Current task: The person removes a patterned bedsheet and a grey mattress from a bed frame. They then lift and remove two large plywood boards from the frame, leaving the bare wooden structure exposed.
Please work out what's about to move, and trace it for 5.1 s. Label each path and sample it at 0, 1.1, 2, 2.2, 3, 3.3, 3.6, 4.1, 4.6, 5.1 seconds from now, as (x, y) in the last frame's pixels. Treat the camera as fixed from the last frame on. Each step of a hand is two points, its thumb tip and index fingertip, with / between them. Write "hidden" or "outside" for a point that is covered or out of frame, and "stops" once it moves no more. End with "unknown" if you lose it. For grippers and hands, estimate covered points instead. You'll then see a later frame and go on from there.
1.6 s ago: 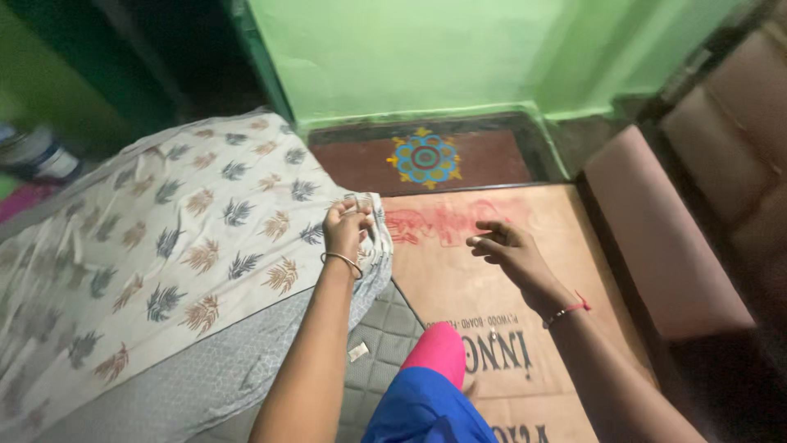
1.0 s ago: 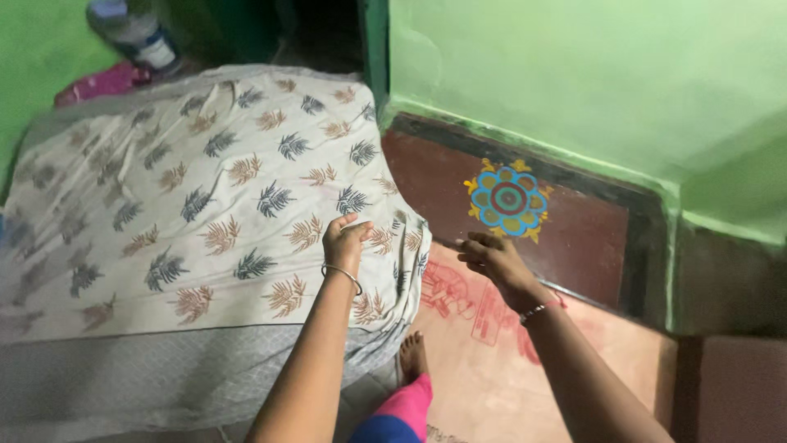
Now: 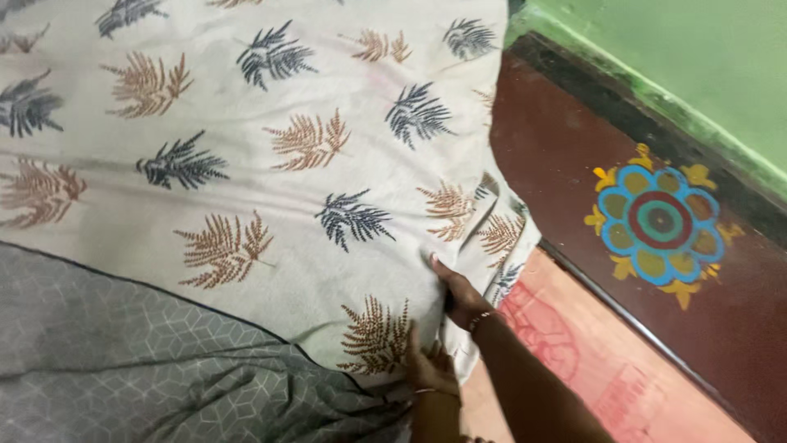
white leaf-patterned bedsheet with grey border: (252, 197) (171, 122) outside outside outside outside outside hidden outside outside
grey mattress: (234, 234) outside outside outside outside outside outside outside outside outside
left hand: (415, 331)/(424, 330) outside unknown
right hand: (434, 259)/(422, 267) outside outside outside unknown

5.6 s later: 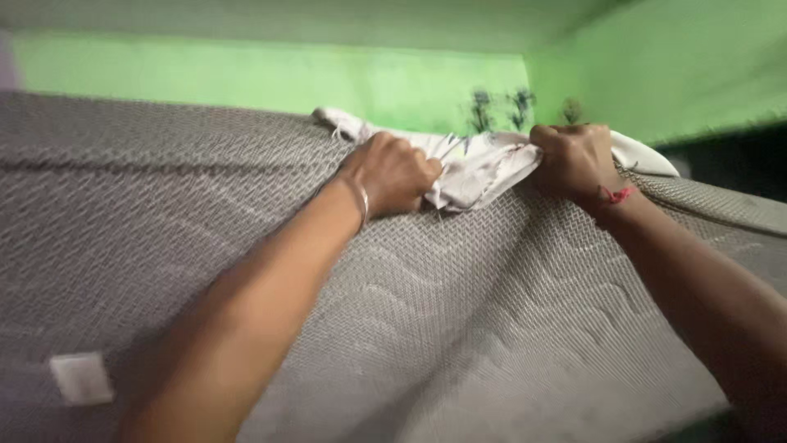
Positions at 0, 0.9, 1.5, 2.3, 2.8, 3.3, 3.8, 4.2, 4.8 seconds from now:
white leaf-patterned bedsheet with grey border: (480, 166) (432, 140) (437, 124) (464, 345) outside stops
grey mattress: (418, 302) (426, 267) (446, 267) (524, 378) (445, 325) (380, 291) (387, 297) (379, 277) (381, 294)
left hand: (410, 180)/(416, 175) (372, 153)/(370, 145) (495, 371)/(533, 325) (502, 362)/(505, 312) outside/(484, 431) (372, 338)/(383, 296) (382, 360)/(392, 322) (372, 316)/(370, 292) (369, 313)/(374, 288)
right hand: (518, 150)/(538, 150) (483, 110)/(488, 101) (503, 77)/(523, 68) outside/(568, 419) (525, 307)/(504, 269) (463, 338)/(435, 302) (460, 362)/(433, 321) (434, 305)/(414, 262) (400, 284)/(380, 240)

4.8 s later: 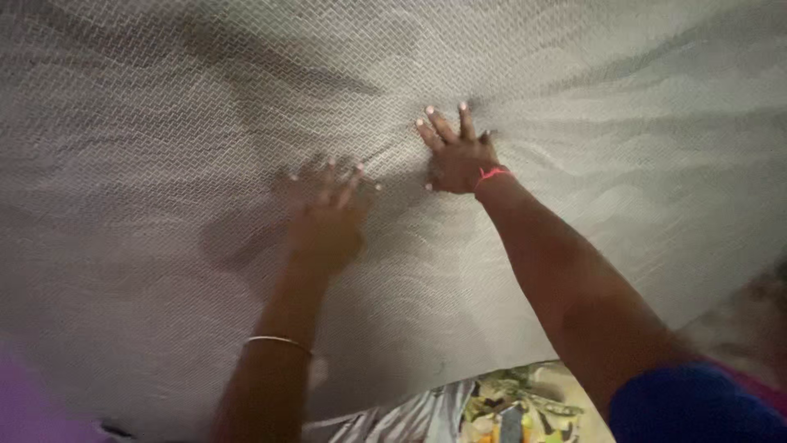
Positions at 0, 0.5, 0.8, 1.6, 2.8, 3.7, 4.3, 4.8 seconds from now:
grey mattress: (387, 197) (410, 190) (397, 185) (378, 186) (348, 205) (346, 223) (355, 221) (394, 230)
left hand: (350, 217)/(370, 188) (384, 271)/(398, 226) (391, 241)/(397, 200) (379, 221)/(385, 196) (363, 193)/(372, 186) (374, 186)/(377, 144) (423, 277)/(453, 258) (449, 277)/(445, 274)
right hand: (425, 192)/(419, 125) (430, 186)/(418, 137) (418, 195)/(404, 142) (415, 210)/(408, 158) (403, 212)/(385, 173) (459, 342)/(465, 355) (439, 353)/(434, 353) (434, 338)/(432, 337)

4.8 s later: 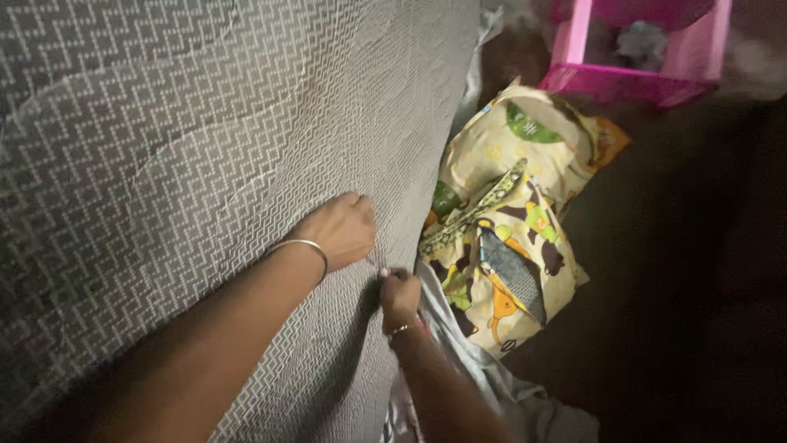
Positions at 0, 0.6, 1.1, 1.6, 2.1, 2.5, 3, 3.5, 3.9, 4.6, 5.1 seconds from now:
grey mattress: (234, 197) (208, 202) (194, 176) (182, 176) (381, 107) stops
left hand: (355, 237)/(346, 235) (370, 246)/(368, 240) (361, 235)/(358, 227) (373, 282)/(372, 273) outside outside unknown
right hand: (384, 273)/(382, 273) (416, 287)/(409, 296) (361, 277)/(362, 269) (390, 330)/(395, 316) outside/(548, 426) outside outside outside outside outside (753, 370)/(761, 377)

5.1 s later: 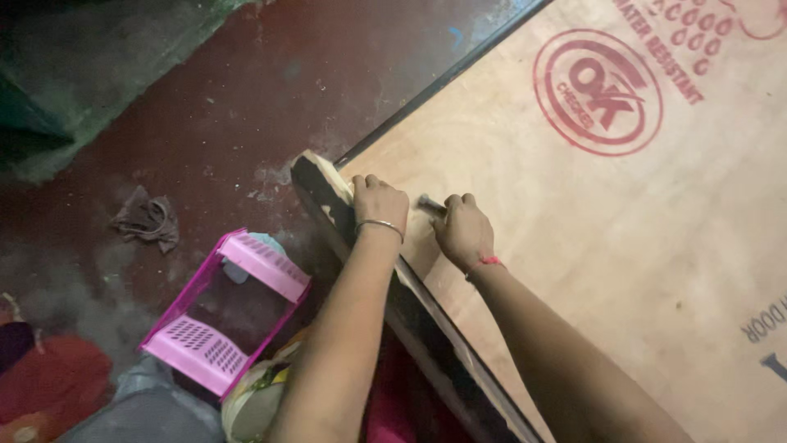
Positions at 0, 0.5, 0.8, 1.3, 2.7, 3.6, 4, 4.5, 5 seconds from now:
metal bolt: (430, 206) (394, 200) (182, 246) hidden hidden hidden hidden hidden hidden
small brown scrap: (361, 206) (373, 178) (150, 263) hidden hidden hidden hidden hidden hidden
left hand: (389, 206)/(386, 203) (359, 199)/(354, 190) (152, 270)/(147, 275) (96, 315)/(96, 299) (507, 409)/(521, 383) outside outside outside outside
right hand: (435, 221)/(449, 209) (408, 209)/(415, 212) (245, 252)/(254, 240) (270, 286)/(273, 279) outside/(641, 427) outside outside outside outside

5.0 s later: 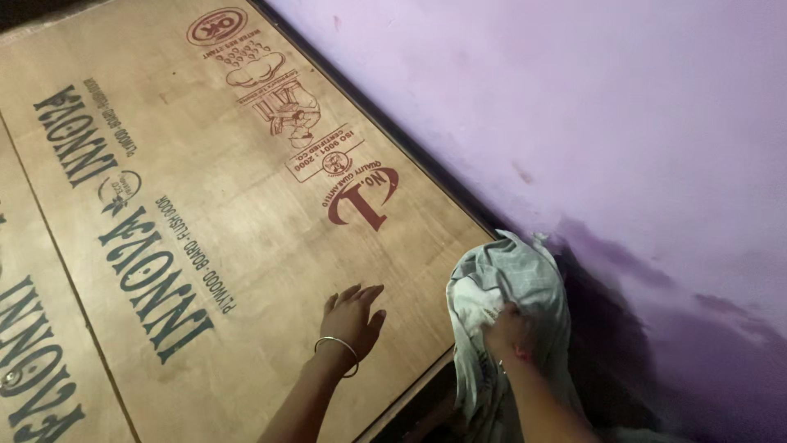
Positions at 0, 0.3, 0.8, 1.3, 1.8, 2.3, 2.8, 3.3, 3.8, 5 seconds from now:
white leaf-patterned bedsheet with grey border: (510, 314) (514, 344) outside hidden hidden hidden hidden hidden hidden hidden
left hand: (380, 313)/(377, 287) (386, 317)/(383, 292) (364, 371)/(356, 336) outside outside outside outside outside unknown
right hand: (482, 325)/(504, 312) (549, 350)/(553, 349) (498, 354)/(498, 324) outside/(120, 418) outside/(110, 438) outside/(141, 408) outside outside outside outside

